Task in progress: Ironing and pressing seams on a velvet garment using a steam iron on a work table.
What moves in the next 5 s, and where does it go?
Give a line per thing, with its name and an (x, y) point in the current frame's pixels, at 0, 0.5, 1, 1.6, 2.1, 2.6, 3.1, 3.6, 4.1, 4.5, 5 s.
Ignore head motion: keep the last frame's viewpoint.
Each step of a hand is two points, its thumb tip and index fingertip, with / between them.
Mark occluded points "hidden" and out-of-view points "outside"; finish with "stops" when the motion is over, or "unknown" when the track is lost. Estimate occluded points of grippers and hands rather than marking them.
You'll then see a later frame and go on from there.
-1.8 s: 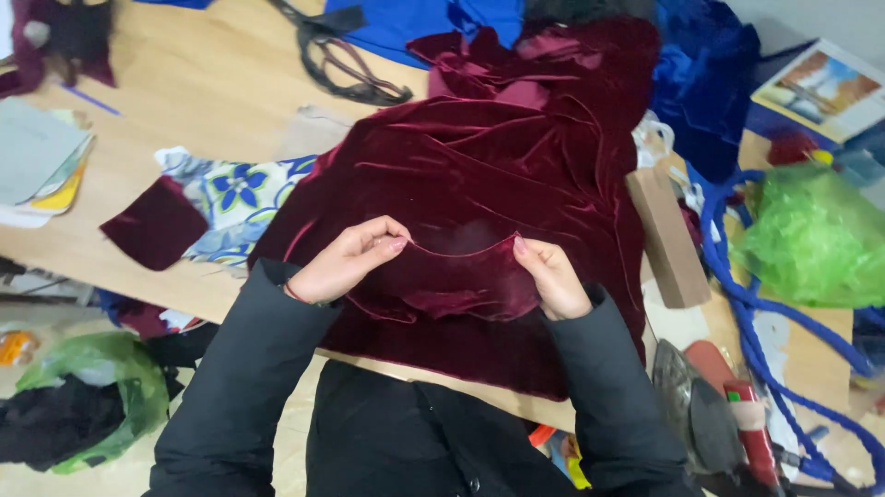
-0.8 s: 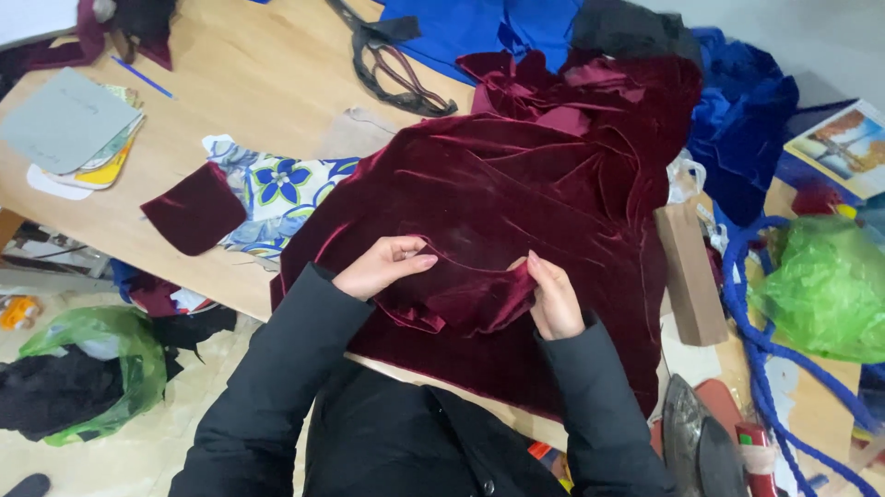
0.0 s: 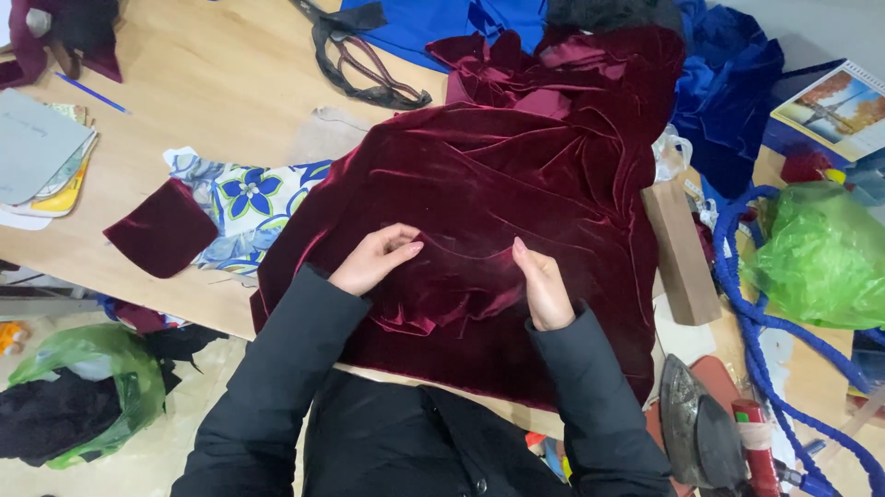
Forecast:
long curved burgundy velvet strip: (454, 287) (465, 297) (237, 108) (241, 151) stops
burgundy velvet garment panel with pink reverse: (498, 76) (498, 76) (498, 76) (498, 76) (519, 70) (540, 132) (514, 223) (544, 253) (530, 256) (528, 259) (552, 248)
left hand: (421, 247)/(425, 238) (479, 271)/(474, 279) outside (346, 52)/(336, 44) (481, 21)/(476, 25) (508, 215)/(536, 187) (490, 329)/(494, 328) (435, 268)/(440, 269) (425, 263)/(412, 241) (484, 332)/(485, 318) (509, 269)/(497, 254)
right hand: (517, 243)/(499, 261) (511, 244)/(491, 258) (551, 269)/(519, 270) (556, 284)/(526, 284) (550, 292)/(524, 289) (562, 298)/(539, 286) (529, 301)/(521, 289) (643, 339)/(633, 326) (480, 363)/(503, 345) (529, 361)/(530, 354) (632, 286)/(627, 272)

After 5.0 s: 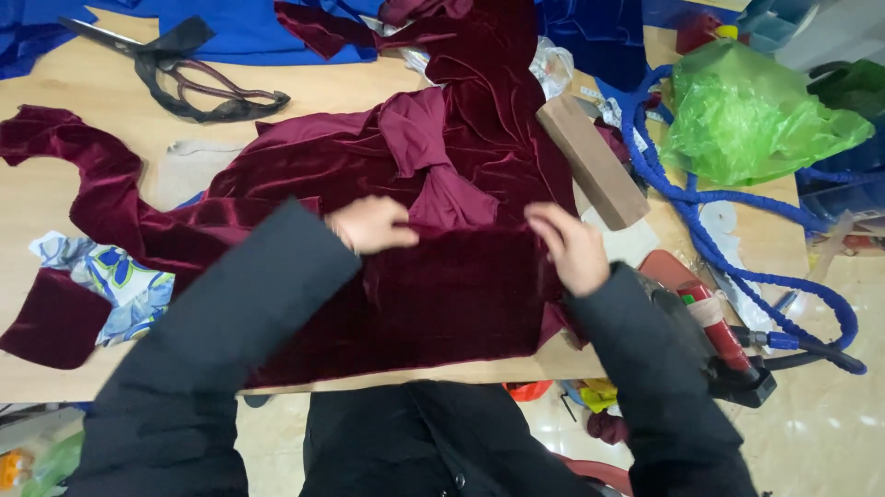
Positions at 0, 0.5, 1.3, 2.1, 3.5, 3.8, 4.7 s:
burgundy velvet garment panel with pink reverse: (449, 207) (499, 51) (446, 202) stops
left hand: (419, 242)/(407, 231) (392, 83)/(423, 55) (400, 294)/(402, 276) (416, 289)/(405, 291) (420, 319)/(423, 319) (420, 318)/(424, 314) (402, 286)/(401, 270)
right hand: (534, 217)/(526, 205) (667, 81)/(690, 46) (511, 291)/(502, 281) (538, 250)/(549, 237) (503, 304)/(497, 299) (498, 307)/(494, 287) (501, 270)/(506, 259)

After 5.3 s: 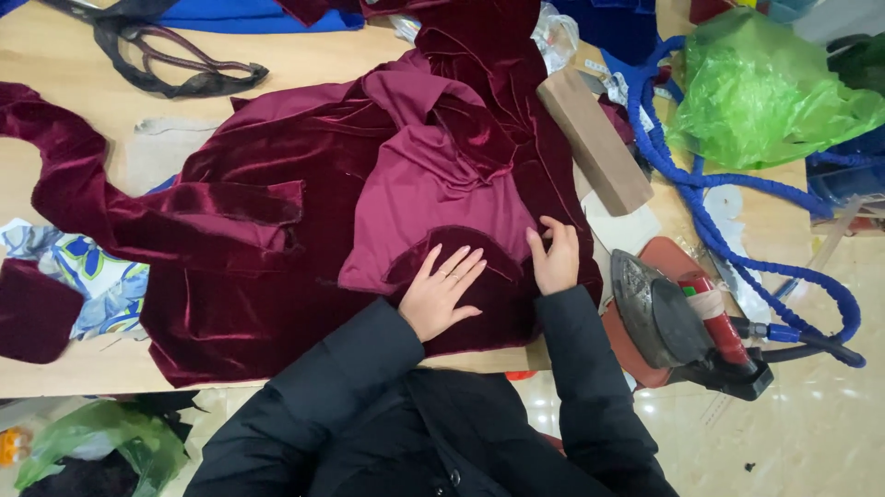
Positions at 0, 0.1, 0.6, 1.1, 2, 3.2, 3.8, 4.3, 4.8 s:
left hand: (484, 312)/(487, 261) (484, 309)/(487, 260) (489, 306)/(496, 261) (489, 306)/(496, 261) (489, 307)/(497, 272) (393, 306)/(388, 290) (406, 320)/(401, 297) (412, 326)/(406, 287) (409, 325)/(400, 287)
right hand: (528, 231)/(540, 222) (525, 231)/(537, 227) (547, 256)/(556, 249) (505, 278)/(510, 278) (501, 302)/(498, 277) (409, 306)/(401, 272) (405, 315)/(397, 277) (487, 296)/(507, 260) (623, 295)/(678, 277)

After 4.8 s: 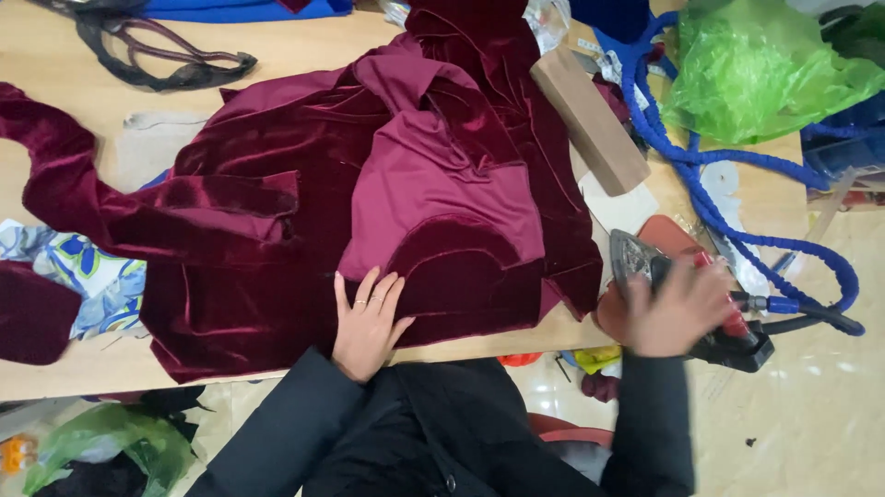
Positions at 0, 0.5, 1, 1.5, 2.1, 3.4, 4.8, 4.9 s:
steam iron with red handle: (671, 290) (665, 288) (513, 271) (486, 270) (519, 277) (563, 297) (577, 345) (584, 341)
left hand: (414, 316)/(403, 278) (409, 319)/(403, 281) (407, 315)/(405, 281) (404, 313)/(398, 283) (396, 308)/(390, 285) (399, 312)/(395, 282) (492, 271)/(505, 258) (491, 273)/(503, 262)
right hand: (625, 277)/(680, 257) (686, 275)/(706, 250) (508, 275)/(530, 256) (481, 271)/(509, 253) (515, 274)/(543, 257) (560, 291)/(585, 275) (576, 344)/(604, 327) (587, 339)/(614, 324)

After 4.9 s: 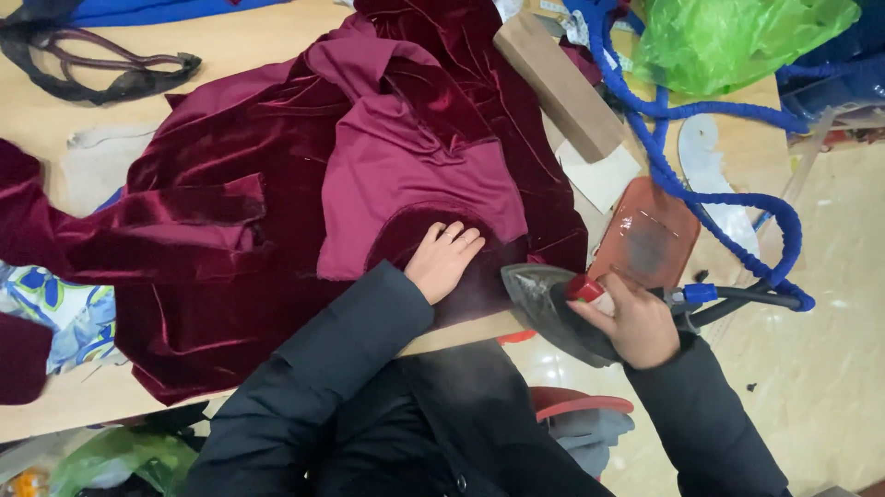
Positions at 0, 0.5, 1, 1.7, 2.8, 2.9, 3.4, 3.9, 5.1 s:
steam iron with red handle: (571, 311) (558, 280) (524, 275) (555, 279) (480, 271) (463, 272) (462, 269) (505, 279) (381, 306)
left hand: (472, 253)/(482, 240) (459, 249)/(481, 231) (389, 255)/(403, 235) (472, 260)/(480, 237) (404, 290)/(392, 251) (399, 295)/(384, 253) (398, 301)/(387, 259) (395, 306)/(384, 264) (368, 310)/(356, 277)
right hand: (574, 308)/(599, 290) (560, 275)/(586, 259) (534, 264)/(558, 251) (569, 262)/(595, 256) (507, 253)/(537, 241) (500, 248)/(531, 237) (508, 246)/(541, 233) (536, 268)/(563, 255) (435, 290)/(458, 261)

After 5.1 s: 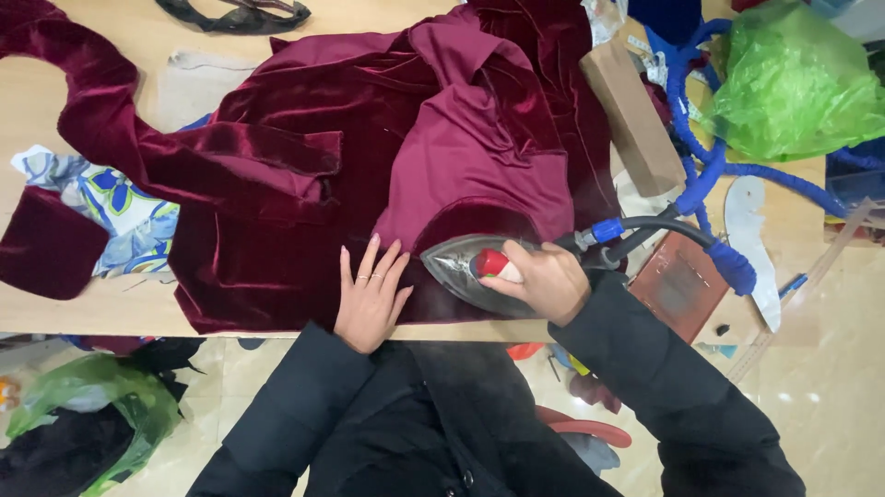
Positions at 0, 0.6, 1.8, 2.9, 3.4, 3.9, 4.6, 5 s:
steam iron with red handle: (491, 272) (499, 264) (505, 240) (683, 289) (724, 264) stops
wooden pressing block: (632, 119) (632, 119) (632, 119) (632, 119) (632, 119) (634, 85) (490, 247) (487, 243)
left hand: (413, 287)/(410, 253) (419, 288)/(416, 255) (417, 281)/(415, 255) (446, 294)/(447, 252) (441, 291)/(441, 249) (420, 296)/(416, 260) (432, 273)/(425, 235) (432, 274)/(424, 239)
right hand: (485, 282)/(513, 260) (487, 281)/(513, 249) (501, 247)/(531, 229) (692, 286)/(700, 277) (702, 208)/(725, 199) (613, 134)/(664, 98) (492, 272)/(483, 224) (485, 270)/(477, 225)

